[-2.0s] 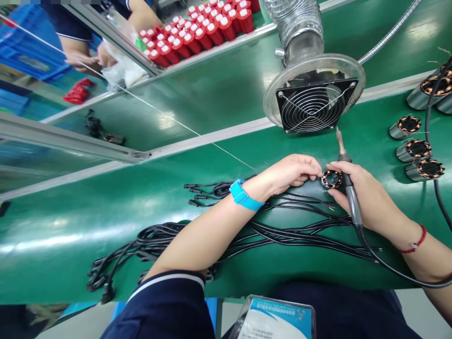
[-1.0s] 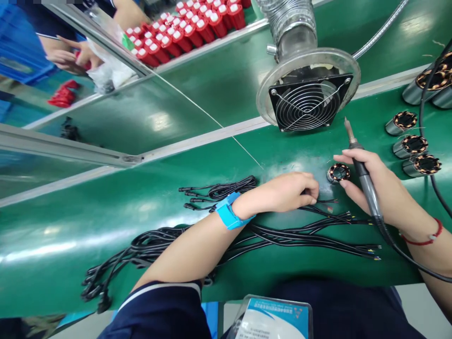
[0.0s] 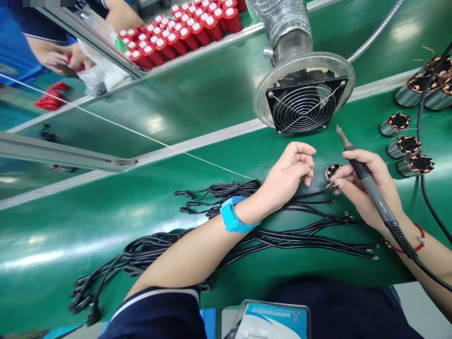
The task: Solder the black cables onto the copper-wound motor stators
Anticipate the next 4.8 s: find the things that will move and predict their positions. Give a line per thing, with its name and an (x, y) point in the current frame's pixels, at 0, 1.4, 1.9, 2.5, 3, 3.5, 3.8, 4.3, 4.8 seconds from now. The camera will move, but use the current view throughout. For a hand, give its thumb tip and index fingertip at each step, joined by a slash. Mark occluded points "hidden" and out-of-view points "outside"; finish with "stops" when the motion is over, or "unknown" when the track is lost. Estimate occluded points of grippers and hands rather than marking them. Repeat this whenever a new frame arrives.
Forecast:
soldering iron: (368, 183) (361, 181) (368, 181) (362, 182) (375, 181) (374, 189) (370, 192) (370, 190) (364, 183)
thin silver solder wire: (159, 142) (149, 120) hidden hidden (195, 144) (215, 154) (226, 159) (235, 163) (236, 162)
left hand: (314, 172)/(315, 155) (262, 167)/(261, 171) (322, 183)/(320, 192) (328, 184)/(325, 189) (314, 176)/(315, 179) (311, 179)/(310, 181) stops
right hand: (334, 182)/(342, 157) (332, 187)/(340, 158) (334, 183)/(347, 153) (334, 184)/(343, 155) (347, 174)/(349, 145) (355, 192)/(353, 184) (351, 192)/(350, 190) (352, 190)/(352, 186) (337, 183)/(342, 155)

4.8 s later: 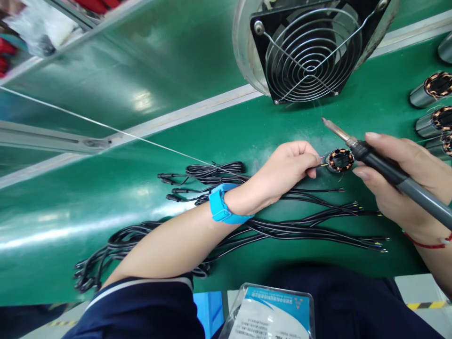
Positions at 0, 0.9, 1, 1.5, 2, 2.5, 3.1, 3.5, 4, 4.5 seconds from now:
soldering iron: (392, 172) (377, 158) (370, 163) (383, 168) (418, 211) (409, 216) (409, 212) (409, 212) (417, 183) (366, 160)
copper-wound motor stator: (339, 161) (347, 163) stops
thin silver solder wire: (141, 139) (137, 116) (135, 113) (158, 87) (149, 115) (161, 133) (163, 135) (163, 134) (159, 131) (144, 117)
left hand: (319, 161)/(318, 166) (318, 157)/(322, 152) (319, 157)/(319, 156) (327, 165)/(329, 172) (319, 169)/(322, 174) (323, 167)/(324, 170) (324, 167)/(326, 169) (326, 166)/(326, 169) stops
right hand: (350, 170)/(368, 132) (342, 162)/(351, 127) (338, 168)/(343, 138) (336, 166)/(358, 124) (377, 201)/(391, 175) (377, 207)/(371, 207) (380, 206)/(376, 204) (381, 205)/(375, 204) (377, 183)/(427, 135) (337, 164)/(337, 131)

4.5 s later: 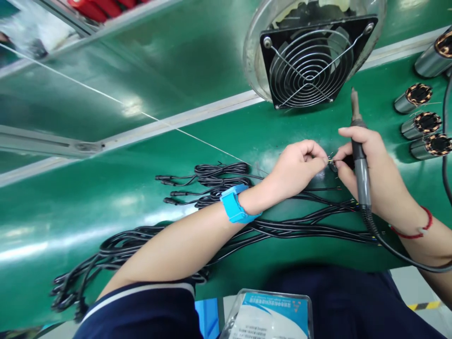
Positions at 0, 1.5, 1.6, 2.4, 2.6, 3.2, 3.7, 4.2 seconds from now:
soldering iron: (359, 158) (367, 163) (365, 163) (397, 203) (392, 209) (391, 206) (392, 184) (384, 174)
copper-wound motor stator: (343, 163) (336, 157) stops
thin silver solder wire: (155, 119) (177, 94) (174, 103) (183, 112) (186, 115) (190, 120) (187, 117) (178, 117)
left hand: (322, 163)/(326, 165) (315, 160)/(322, 170) (313, 161)/(320, 169) (312, 165)/(318, 173) (312, 164)/(317, 171) stops
right hand: (334, 163)/(333, 133) (337, 173)/(342, 138) (336, 174)/(339, 139) (364, 199)/(370, 180) (366, 204)/(367, 197) (363, 204)/(363, 195) (359, 183)/(361, 144) (355, 172)/(353, 144)

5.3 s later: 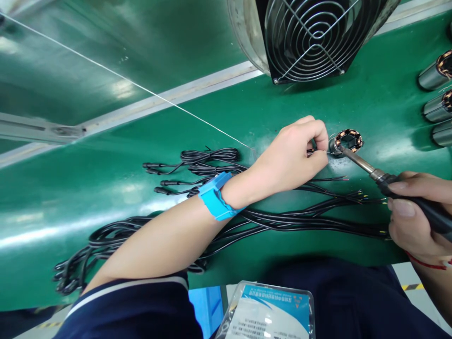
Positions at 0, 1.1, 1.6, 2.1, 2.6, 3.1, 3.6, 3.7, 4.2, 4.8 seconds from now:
soldering iron: (410, 197) (411, 191) (429, 153) (369, 155) (367, 141) (370, 148) stops
copper-wound motor stator: (346, 143) (346, 143) (346, 143) (343, 144) (344, 142) (345, 149) (340, 150) stops
thin silver solder wire: (155, 95) (162, 100) (158, 97) (151, 92) (138, 77) (136, 91) stops
left hand: (313, 150)/(318, 157) (315, 151)/(321, 156) (316, 154)/(323, 159) (316, 155)/(323, 159) (318, 146)/(315, 151) (330, 143)/(324, 147) (329, 143)/(325, 148) (330, 144)/(325, 148) (338, 143)/(330, 153) (330, 146)/(326, 157)
right hand: (385, 198)/(384, 188) (373, 190)/(393, 167) (380, 159)/(379, 122) (343, 158)/(333, 129) (339, 154)/(343, 115) (339, 158)/(343, 123) (338, 150)/(337, 123) (338, 149)/(334, 124) (338, 147)/(339, 120) (339, 146)/(340, 118)

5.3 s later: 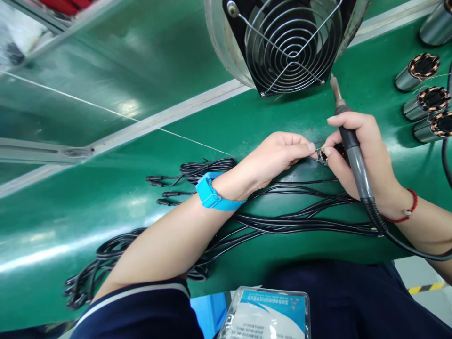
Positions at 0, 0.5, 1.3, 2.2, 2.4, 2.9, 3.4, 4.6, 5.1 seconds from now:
soldering iron: (352, 151) (351, 154) (349, 154) (351, 152) (348, 150) (378, 143) (363, 154) (344, 152) (348, 154)
copper-wound motor stator: (328, 154) (328, 156) (328, 157) (327, 157) (324, 156) (274, 124) stops
copper-wound motor stator: (434, 127) (434, 127) (434, 127) (434, 127) (434, 127) (434, 127) (434, 127) (331, 152) (328, 154)
short coiled black cable: (206, 169) (207, 169) (207, 168) (206, 168) (206, 168) (184, 167) stops
left hand: (316, 149)/(314, 159) (321, 146)/(316, 157) (330, 147)/(315, 156) (315, 150)/(314, 160) (316, 154)/(313, 165) (257, 84)/(266, 96) (316, 153)/(312, 161) (308, 144)/(312, 141) (303, 158)/(306, 168)
right hand: (325, 150)/(323, 125) (326, 149)/(322, 127) (326, 152)/(321, 127) (325, 154)/(319, 132) (325, 152)/(320, 127) (345, 145)/(351, 109) (336, 153)/(332, 130) (321, 160)/(330, 133) (325, 163)/(327, 135)

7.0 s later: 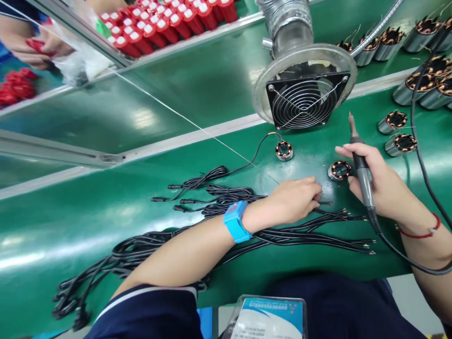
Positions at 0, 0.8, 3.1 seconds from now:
soldering iron: (362, 171) (373, 179) hidden
thin silver solder wire: (194, 124) (181, 128) (187, 143)
left hand: (317, 204)/(316, 201) (325, 185)/(321, 182) (311, 181)/(310, 181)
right hand: (349, 177)/(341, 149) (339, 176)/(349, 152) unknown

